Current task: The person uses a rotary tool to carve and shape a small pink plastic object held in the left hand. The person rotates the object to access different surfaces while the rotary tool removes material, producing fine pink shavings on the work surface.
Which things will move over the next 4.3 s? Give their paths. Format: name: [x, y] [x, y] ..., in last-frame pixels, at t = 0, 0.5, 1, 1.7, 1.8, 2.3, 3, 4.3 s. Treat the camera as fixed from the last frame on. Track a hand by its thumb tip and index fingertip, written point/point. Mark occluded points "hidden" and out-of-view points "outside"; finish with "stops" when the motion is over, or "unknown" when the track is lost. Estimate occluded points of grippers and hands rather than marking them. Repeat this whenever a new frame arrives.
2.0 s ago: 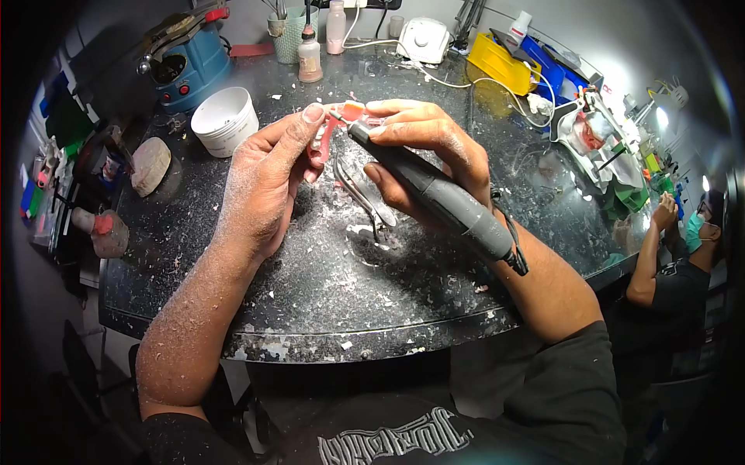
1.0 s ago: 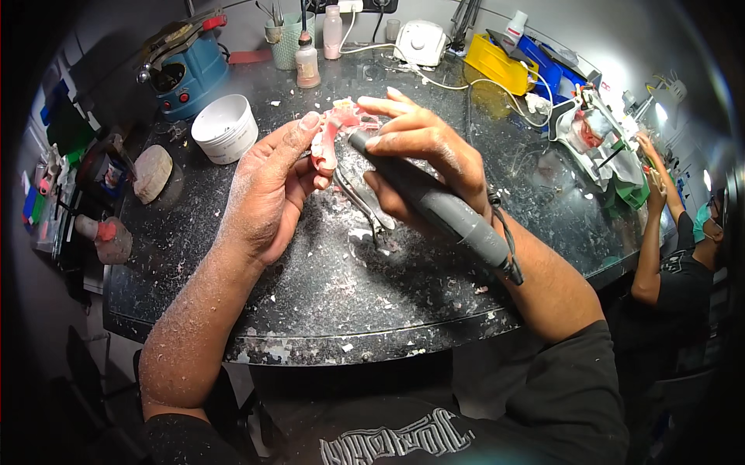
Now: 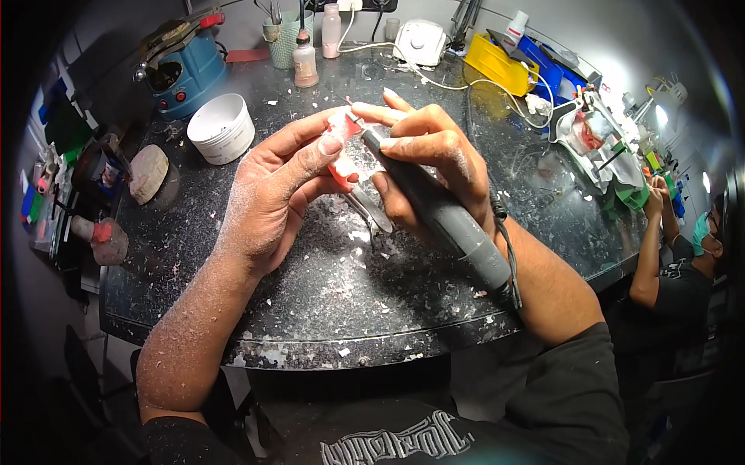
pink partial denture: [342, 149] [330, 142] [322, 146] [316, 149] [316, 149] [314, 151] [320, 130] [326, 130]
gray rotary tool handpiece: [438, 209] [434, 211] [426, 214] [424, 216] [424, 216] [430, 217] [414, 190] [445, 222]
left hand: [328, 138]/[342, 116] [304, 126]/[334, 108] [297, 128]/[329, 112] [297, 128]/[325, 113] [297, 127]/[325, 112] [296, 125]/[327, 111] [294, 118]/[310, 110] [318, 148]/[321, 122]
right hand: [375, 179]/[379, 151] [370, 177]/[374, 153] [359, 197]/[357, 167] [359, 205]/[351, 183] [359, 205]/[351, 184] [359, 227]/[354, 191] [350, 185]/[352, 141] [365, 187]/[376, 148]

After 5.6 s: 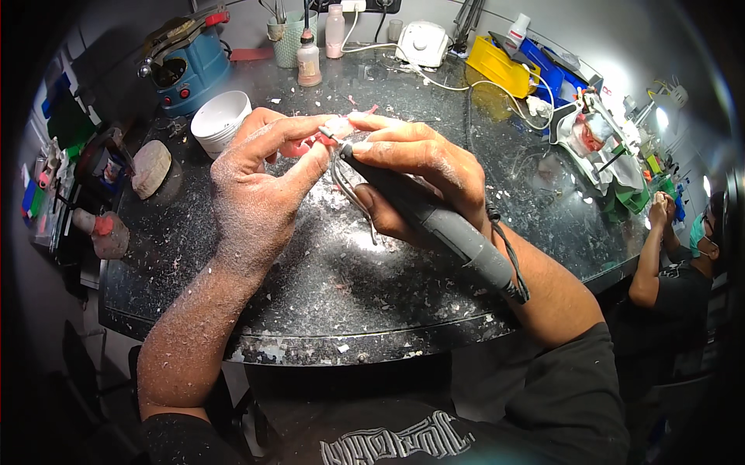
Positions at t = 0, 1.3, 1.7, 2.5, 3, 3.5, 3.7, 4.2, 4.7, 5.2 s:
pink partial denture: [319, 136] [315, 139] [314, 142] [369, 172] [370, 138] [352, 149] [347, 151] [347, 161] stops
gray rotary tool handpiece: [431, 216] [429, 216] [434, 194] [459, 185] [458, 180] [476, 186] [443, 207] [437, 214] stops
left hand: [323, 153]/[328, 123] [325, 150]/[325, 127] [341, 149]/[334, 98] [360, 154]/[369, 131] [347, 154]/[352, 133] [331, 144]/[345, 139] [327, 144]/[338, 138] stops
right hand: [353, 190]/[363, 152] [352, 196]/[359, 151] [365, 169]/[374, 133] [385, 157]/[386, 119] [384, 148]/[387, 118] [392, 145]/[402, 103] [380, 170]/[385, 130] [378, 177]/[378, 143] stops

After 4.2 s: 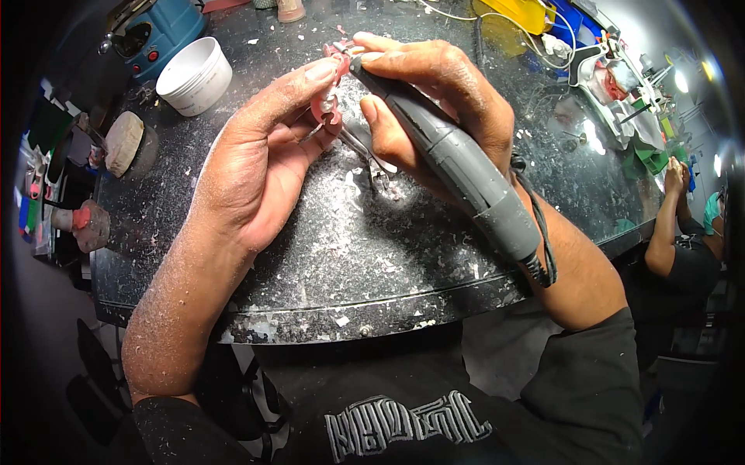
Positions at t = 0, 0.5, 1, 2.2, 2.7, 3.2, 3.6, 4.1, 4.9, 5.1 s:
pink partial denture: [332, 91] [332, 89] [330, 91] [330, 83] [328, 83] [331, 86] [331, 85] [330, 85] [345, 64] [344, 63]
gray rotary tool handpiece: [452, 153] [452, 153] [451, 156] [454, 155] [451, 158] [450, 161] [451, 161] [450, 160] [444, 170] [447, 170]

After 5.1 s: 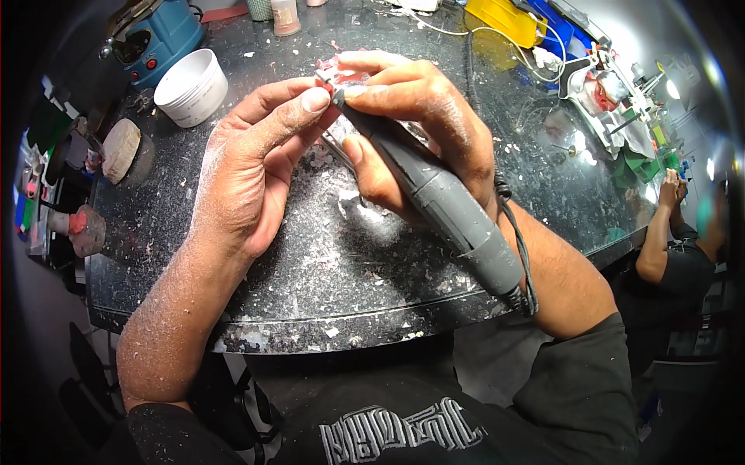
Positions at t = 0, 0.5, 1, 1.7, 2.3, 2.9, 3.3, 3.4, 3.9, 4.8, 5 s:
gray rotary tool handpiece: [433, 186] [438, 187] [438, 192] [447, 185] [447, 183] [445, 182] [447, 180] [447, 180] [442, 184] [428, 196] [429, 198]
left hand: [305, 100]/[314, 87] [311, 103]/[315, 85] [312, 106]/[310, 85] [315, 105]/[308, 82] [306, 103]/[302, 83] [308, 103]/[301, 82] [304, 105]/[304, 84] [304, 106]/[303, 84] [313, 102]/[304, 85] [321, 106]/[308, 97] [319, 107]/[307, 99]

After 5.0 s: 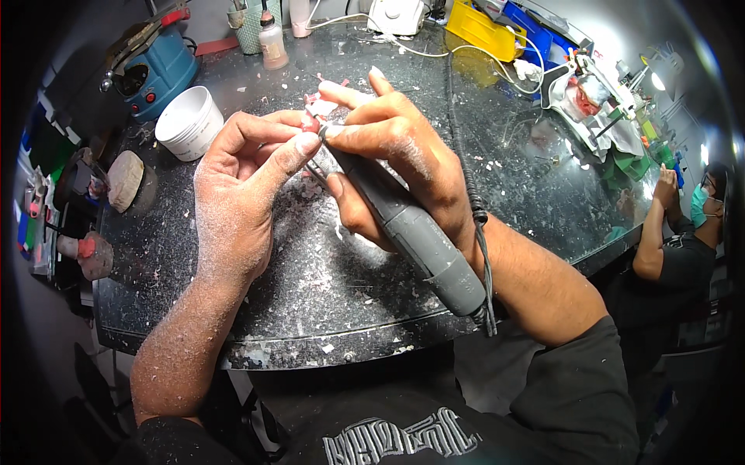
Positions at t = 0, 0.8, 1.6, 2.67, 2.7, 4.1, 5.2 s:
pink partial denture: [318, 114] [320, 114] [321, 115] [325, 117] [325, 120] [319, 135] [296, 127]
gray rotary tool handpiece: [405, 222] [405, 217] [409, 208] [418, 179] [416, 180] [415, 193] [419, 193]
left hand: [304, 145]/[292, 138] [299, 138]/[295, 129] [288, 135]/[294, 126] [296, 137]/[293, 121] [297, 138]/[294, 121] [296, 156]/[291, 137] [285, 141]/[278, 92]
right hand: [339, 177]/[325, 141] [330, 176]/[324, 136] [335, 175]/[325, 133] [341, 140]/[355, 87] [342, 141]/[353, 88] [339, 157]/[334, 96] [330, 158]/[343, 95]

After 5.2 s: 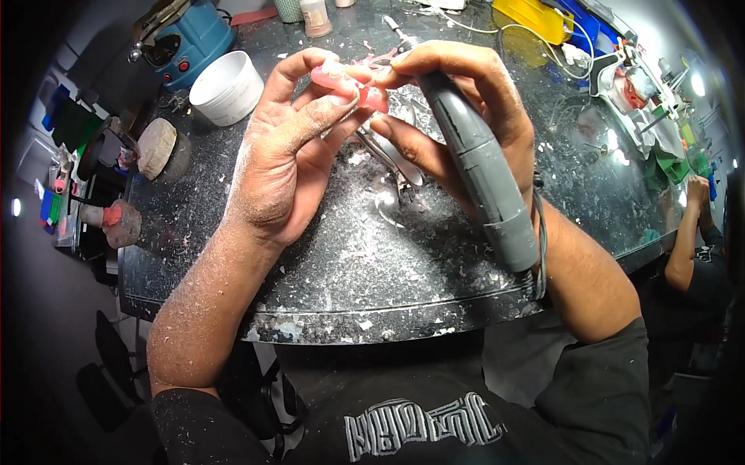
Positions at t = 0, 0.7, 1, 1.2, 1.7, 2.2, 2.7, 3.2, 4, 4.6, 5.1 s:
pink partial denture: [349, 87] [374, 83] [358, 72] [363, 77] [368, 77] [365, 80] [366, 83] [357, 91] [360, 94] [354, 90] [359, 93]
gray rotary tool handpiece: [480, 165] [487, 154] [516, 136] [523, 137] [521, 137] [524, 142] [515, 147] [512, 156] [506, 161] [494, 192] [497, 182]
left hand: [336, 101]/[328, 53] [357, 105]/[351, 69] [349, 104]/[336, 64] [349, 107]/[336, 70] [344, 109]/[336, 75] [346, 111]/[341, 73] [346, 111]/[341, 71] [343, 113]/[340, 66] [341, 116]/[335, 69] [354, 108]/[327, 84] [359, 119]/[325, 105]
right hand: [384, 122]/[404, 54] [401, 103]/[412, 38] [435, 100]/[409, 56] [440, 105]/[414, 72] [436, 108]/[409, 81] [434, 114]/[411, 80] [428, 121]/[408, 85] [419, 130]/[412, 77] [416, 141]/[399, 94] [408, 141]/[401, 89] [408, 140]/[403, 91]

